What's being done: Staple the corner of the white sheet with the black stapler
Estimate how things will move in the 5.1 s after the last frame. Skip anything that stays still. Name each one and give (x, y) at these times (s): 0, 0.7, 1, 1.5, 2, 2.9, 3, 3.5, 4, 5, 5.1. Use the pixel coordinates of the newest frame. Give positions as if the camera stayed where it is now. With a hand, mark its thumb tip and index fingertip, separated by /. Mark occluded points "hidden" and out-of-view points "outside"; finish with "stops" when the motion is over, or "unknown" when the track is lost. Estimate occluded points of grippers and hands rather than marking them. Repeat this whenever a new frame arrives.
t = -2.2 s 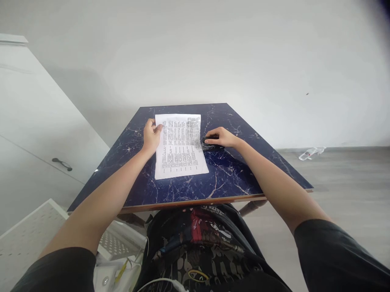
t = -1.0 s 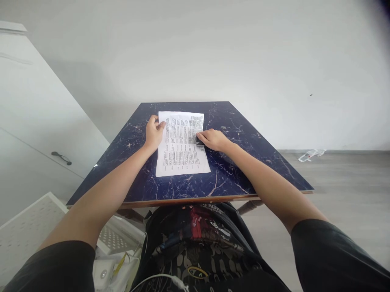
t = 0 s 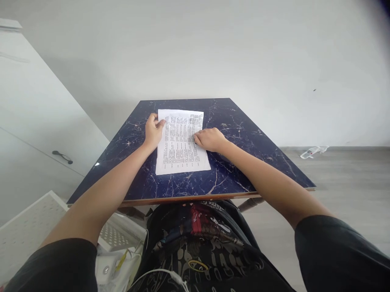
white printed paper sheets: (182, 142) (181, 149) (185, 152) (185, 152) (220, 153) (209, 150) (180, 153) (145, 161) (168, 158) (188, 156) (188, 156)
black stapler with orange button: (202, 142) (215, 137) (199, 144) (195, 148) (233, 152) (221, 149) (193, 149) (156, 156) (179, 154) (189, 154) (189, 154)
left hand: (166, 121)/(162, 120) (168, 134)/(162, 127) (171, 138)/(165, 129) (168, 132)/(164, 128) (168, 132)/(165, 130) (138, 125)/(139, 121) (125, 125)/(124, 122) (121, 126)/(118, 123) unknown
right hand: (194, 137)/(201, 143) (208, 134)/(213, 133) (192, 141)/(196, 141) (189, 148)/(182, 140) (224, 152)/(216, 140) (200, 129)/(201, 122) (176, 130)/(177, 124) (141, 136)/(138, 128) (169, 146)/(160, 139) (179, 155)/(179, 146) (183, 157)/(180, 145)

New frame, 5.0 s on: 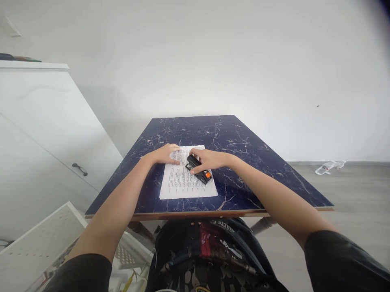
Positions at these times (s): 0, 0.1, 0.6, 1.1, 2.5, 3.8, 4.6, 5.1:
black stapler with orange button: (199, 169) (199, 168) (199, 151) (199, 153) (198, 154) (198, 153) (197, 153) (195, 146)
left hand: (180, 163)/(182, 152) (179, 165)/(183, 151) (189, 162)/(192, 152) (190, 162)/(195, 151) (188, 162)/(192, 153) (188, 162)/(192, 155) (189, 160)/(190, 150) (180, 139)/(184, 142)
right hand: (190, 170)/(189, 161) (194, 171)/(190, 159) (200, 149)/(194, 142) (208, 145)/(202, 146) (209, 153)/(200, 149) (209, 153)/(200, 149) (200, 157)/(198, 153) (202, 148)/(193, 147)

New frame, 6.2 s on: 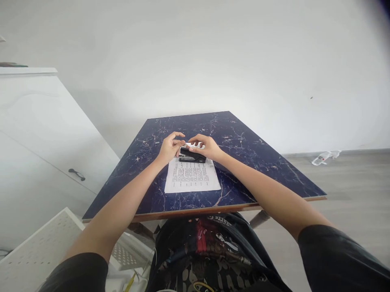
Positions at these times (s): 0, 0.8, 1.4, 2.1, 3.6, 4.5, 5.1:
small strip of staples: hidden (190, 142) (222, 134) stops
left hand: (186, 140)/(185, 137) (181, 136)/(181, 135) (159, 146)/(161, 143) (167, 141)/(164, 141) (179, 156)/(183, 150) (179, 160)/(183, 153) (170, 159)/(175, 154)
right hand: (189, 150)/(189, 144) (195, 144)/(193, 145) (224, 139)/(221, 133) (229, 133)/(223, 133) (210, 145)/(204, 147) (210, 146)/(204, 149) (195, 155)/(191, 150)

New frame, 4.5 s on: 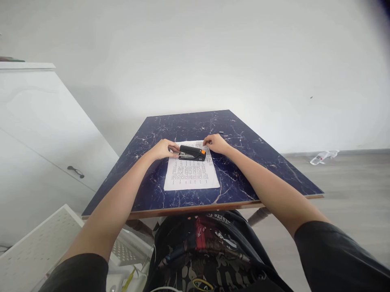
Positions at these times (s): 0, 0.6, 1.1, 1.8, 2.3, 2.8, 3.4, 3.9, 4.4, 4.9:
white printed paper sheets: (191, 165) (191, 165) (191, 165) (194, 166) (187, 153) (186, 153) (185, 152) (185, 152) (188, 153) (189, 153)
black stapler with orange button: (192, 153) (192, 152) (192, 152) (208, 135) (221, 143) (217, 148) (215, 148) (215, 147) (210, 147) (207, 147)
left hand: (179, 158)/(182, 151) (169, 157)/(174, 152) (181, 153)/(185, 149) (176, 153)/(170, 152) (170, 136)/(169, 135) (170, 134)/(168, 134) (170, 134)/(168, 134) (169, 134)/(168, 133) (174, 135)/(171, 134) (174, 136)/(172, 135)
right hand: (209, 145)/(204, 147) (195, 153)/(190, 149) (191, 157)/(190, 154) (204, 138)/(201, 130) (212, 142)/(214, 140) (204, 138)/(220, 141) (203, 139)/(217, 143) (202, 139)/(216, 143) (198, 139)/(210, 145) (198, 139)/(209, 144)

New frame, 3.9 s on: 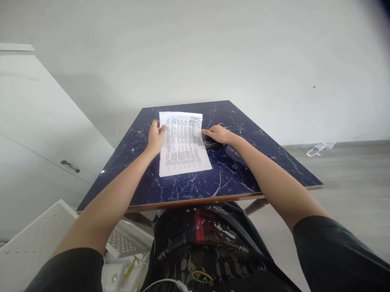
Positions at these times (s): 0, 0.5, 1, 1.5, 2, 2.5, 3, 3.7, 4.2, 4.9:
black stapler with orange button: (213, 140) (208, 140) (205, 139) (204, 139) (203, 139) (202, 141) (208, 141) (205, 140) stops
left hand: (166, 125)/(164, 125) (170, 126)/(168, 125) (171, 127)/(169, 126) (172, 128)/(170, 129) (172, 131)/(170, 131) (171, 132)/(170, 131) (167, 130)/(166, 130) stops
right hand: (200, 131)/(215, 135) (196, 130)/(209, 136) (196, 130)/(207, 136) (196, 130)/(206, 135) (194, 130)/(204, 137) (193, 133)/(202, 142) (199, 129)/(208, 136) (198, 130)/(206, 139) (197, 133)/(205, 142) (196, 134)/(204, 143)

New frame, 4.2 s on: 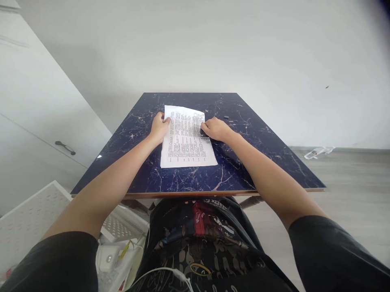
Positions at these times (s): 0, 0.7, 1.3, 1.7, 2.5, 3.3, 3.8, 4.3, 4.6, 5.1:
white printed paper sheets: (186, 137) (186, 137) (186, 138) (186, 141) (191, 148) (224, 148) (225, 148) (177, 153) (159, 158) (182, 153)
black stapler with orange button: (208, 132) (208, 133) (217, 130) (222, 130) (194, 138) (228, 142) (230, 141) (179, 145) (162, 148) (185, 147)
left hand: (170, 119)/(169, 118) (170, 119)/(168, 119) (169, 119)/(168, 118) (170, 122)/(168, 120) (178, 133)/(174, 125) (171, 126)/(171, 124) (156, 117)/(161, 120) (121, 116)/(126, 117) (123, 116)/(128, 118) (137, 113)/(142, 115)
right hand: (201, 124)/(209, 134) (201, 125)/(208, 136) (210, 119)/(213, 130) (211, 125)/(216, 128) (190, 139)/(193, 136) (229, 148)/(220, 131) (212, 124)/(214, 118) (166, 126)/(170, 118) (149, 128)/(149, 120) (180, 138)/(172, 131)

